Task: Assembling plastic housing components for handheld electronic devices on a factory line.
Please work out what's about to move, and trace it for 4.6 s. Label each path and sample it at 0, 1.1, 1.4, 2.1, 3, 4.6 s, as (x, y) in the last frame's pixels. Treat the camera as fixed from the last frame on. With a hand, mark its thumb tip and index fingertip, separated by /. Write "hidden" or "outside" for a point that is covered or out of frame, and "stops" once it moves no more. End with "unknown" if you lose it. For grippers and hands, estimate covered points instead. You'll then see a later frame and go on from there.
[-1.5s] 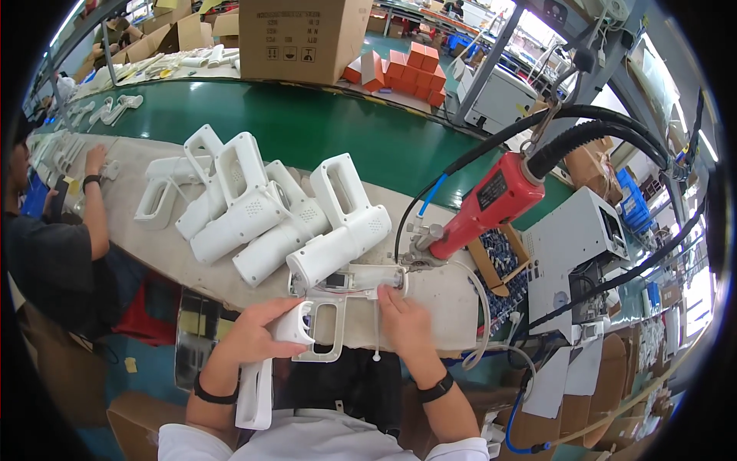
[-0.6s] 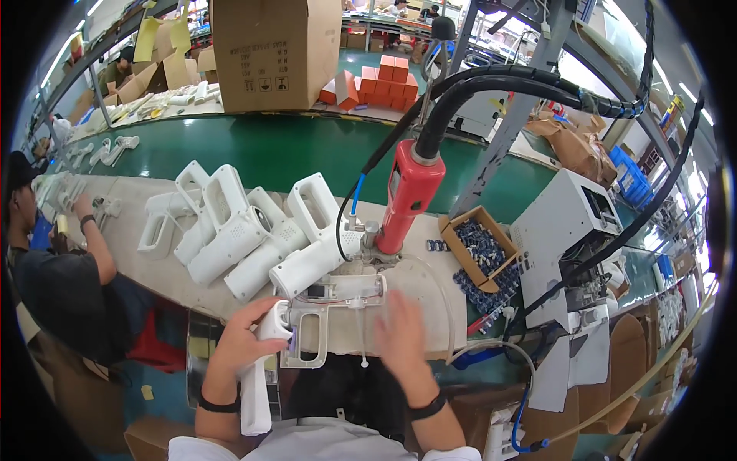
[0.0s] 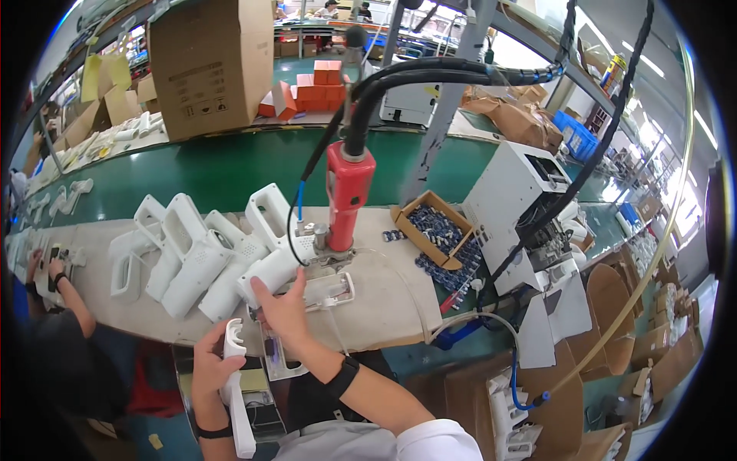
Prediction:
white plastic housing cover: (234, 383) (206, 396) (209, 398) (211, 400) (261, 310) (276, 297)
white housing half with wiring: (309, 300) (309, 300) (309, 300) (309, 300) (309, 300) (318, 339)
assembled white gun-shaped device: (280, 258) (443, 325) (462, 246) (459, 232) stops
red electric screwdriver: (347, 196) (347, 196) (347, 196) (347, 196) (490, 222) (424, 223)
left hand: (244, 363)/(235, 322) (185, 375)/(186, 335) (191, 381)/(188, 344) (205, 385)/(203, 342) (329, 315)/(327, 278) (335, 305)/(340, 255)
right hand: (255, 283)/(302, 269) (473, 409)/(445, 369) (466, 293)/(450, 274) (437, 310)/(465, 280) (437, 227)/(453, 207) (415, 254)/(439, 219)

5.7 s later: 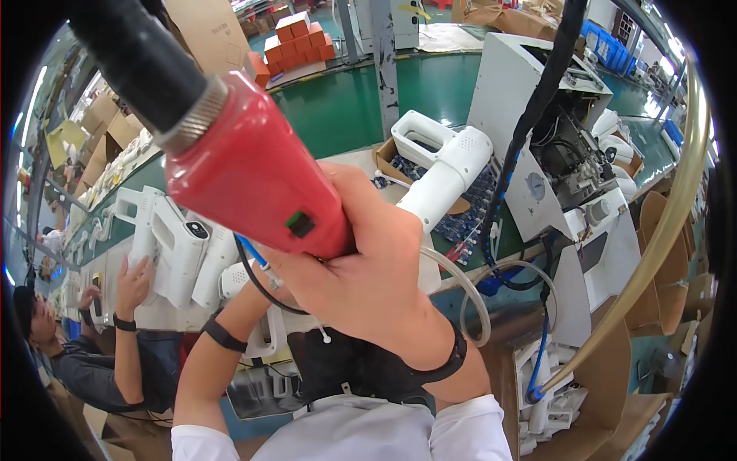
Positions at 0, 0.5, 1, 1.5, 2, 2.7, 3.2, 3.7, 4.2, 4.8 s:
white plastic housing cover: (243, 282) (258, 273) (290, 266) (288, 268) (289, 268) (297, 263) (320, 253) (316, 257) stops
white housing half with wiring: (273, 326) (284, 311) (292, 290) (292, 278) (288, 279) (295, 275) (284, 284) (283, 288) stops
red electric screwdriver: (265, 184) (311, 188) (348, 157) (260, 129) (253, 137) stops
left hand: (339, 262)/(339, 208) (350, 271)/(344, 231) (306, 283)/(290, 229) (252, 292)/(246, 252) (248, 283)/(249, 250) (256, 285)/(253, 247) (263, 288)/(263, 255) (265, 290)/(268, 254) (267, 285)/(267, 252) (268, 284)/(271, 255)
right hand: (260, 243)/(290, 176) (275, 236)/(299, 184) (279, 207)/(304, 168) (229, 169)/(255, 135) (355, 267)/(352, 232) (361, 259)/(360, 220) (365, 257)/(369, 222) stops

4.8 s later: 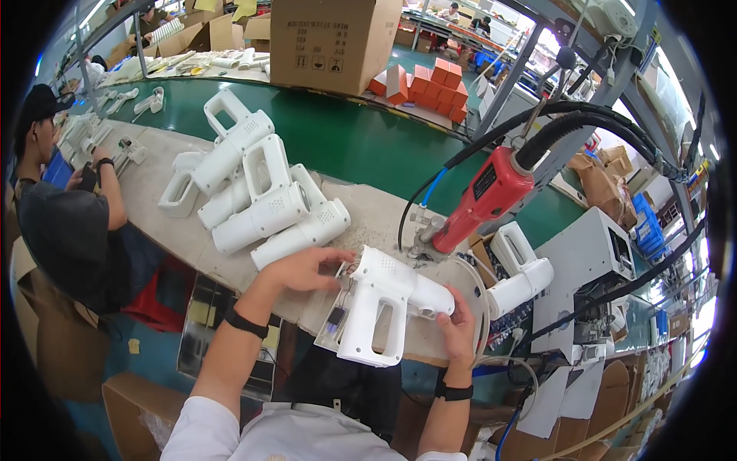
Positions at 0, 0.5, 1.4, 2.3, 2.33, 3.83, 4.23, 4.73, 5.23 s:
white plastic housing cover: (389, 288) (392, 288) (382, 290) (373, 289) (373, 288) (389, 299) (378, 290) (361, 279) (364, 284)
white housing half with wiring: (346, 297) (350, 300) (376, 300) (368, 297) (367, 296) (368, 322) (364, 319) (365, 314) (366, 321)
left hand: (335, 285)/(355, 262) (341, 279)/(356, 261) (346, 251)/(360, 252) (345, 256)/(349, 252) (342, 255)/(345, 250) (418, 317)/(422, 290) (416, 325)/(428, 284) (408, 318)/(408, 286) (415, 321)/(414, 286)
right hand: (436, 314)/(448, 287) (438, 313)/(449, 287) (435, 318)/(453, 290) (434, 310)/(445, 286) (440, 305)/(447, 285) (452, 301)/(443, 294) (450, 300)/(443, 293) (464, 262)/(461, 255) (465, 259)/(476, 246)

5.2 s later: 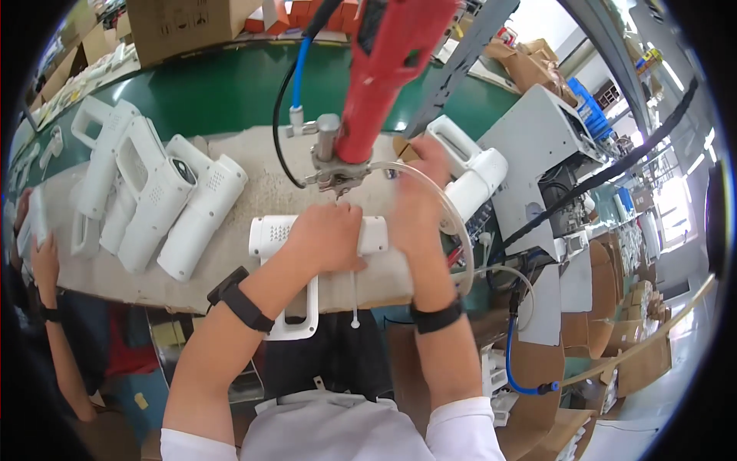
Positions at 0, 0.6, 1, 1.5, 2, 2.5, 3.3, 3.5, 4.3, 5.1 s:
white plastic housing cover: (291, 240) (300, 243) (313, 239) (313, 238) (242, 319) (177, 337) (141, 309) (146, 311) (537, 234) hidden
white housing half with wiring: (310, 281) (311, 277) (308, 266) (306, 267) (300, 247) stops
left hand: (364, 263)/(349, 223) (349, 278)/(351, 214) (324, 260)/(339, 210) (320, 256)/(335, 211) (257, 334)/(255, 270) (165, 335)/(176, 274) (159, 345)/(98, 252) (164, 357)/(94, 267) (205, 383)/(148, 264) (252, 295)/(246, 277)
right hand: (397, 173)/(406, 155) (393, 238)/(389, 212) (383, 264)/(388, 216) (367, 256)/(381, 219) (375, 260)/(386, 229) (306, 422)/(280, 384) (269, 411)/(254, 415) (272, 409)/(258, 412) (570, 395)/(588, 348) unknown

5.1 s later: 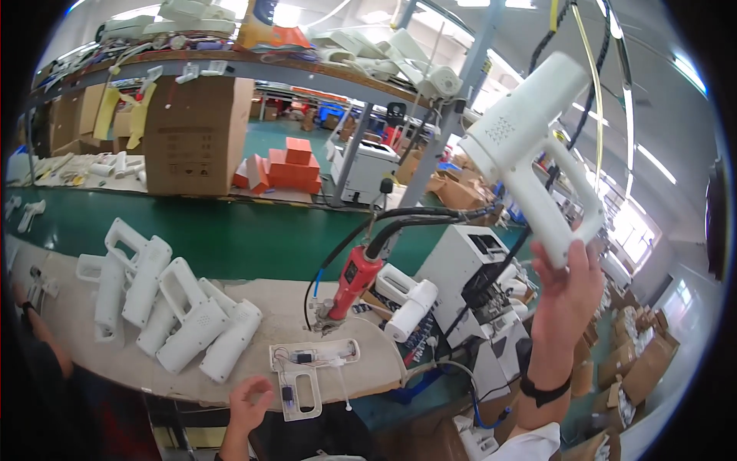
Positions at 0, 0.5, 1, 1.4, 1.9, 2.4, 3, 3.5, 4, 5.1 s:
white plastic housing cover: (527, 141) (555, 174) (528, 135) (523, 99) (513, 121) hidden hidden hidden hidden hidden
left hand: (271, 394)/(265, 381) (270, 389)/(265, 378) (266, 391)/(264, 381) (266, 393)/(263, 386) (279, 392)/(275, 384) (284, 387)/(278, 379) (148, 363)/(145, 358) (123, 367)/(121, 360) (153, 354)/(136, 349) (101, 344)/(100, 342)
right hand: (579, 239)/(567, 225) (543, 257)/(569, 252) (530, 166)/(540, 170) (525, 120)/(540, 124) (514, 149)/(519, 129) (492, 161)/(500, 153) (472, 291)/(466, 287) (418, 315)/(415, 315) (439, 439)/(438, 441) (381, 412)/(375, 404)

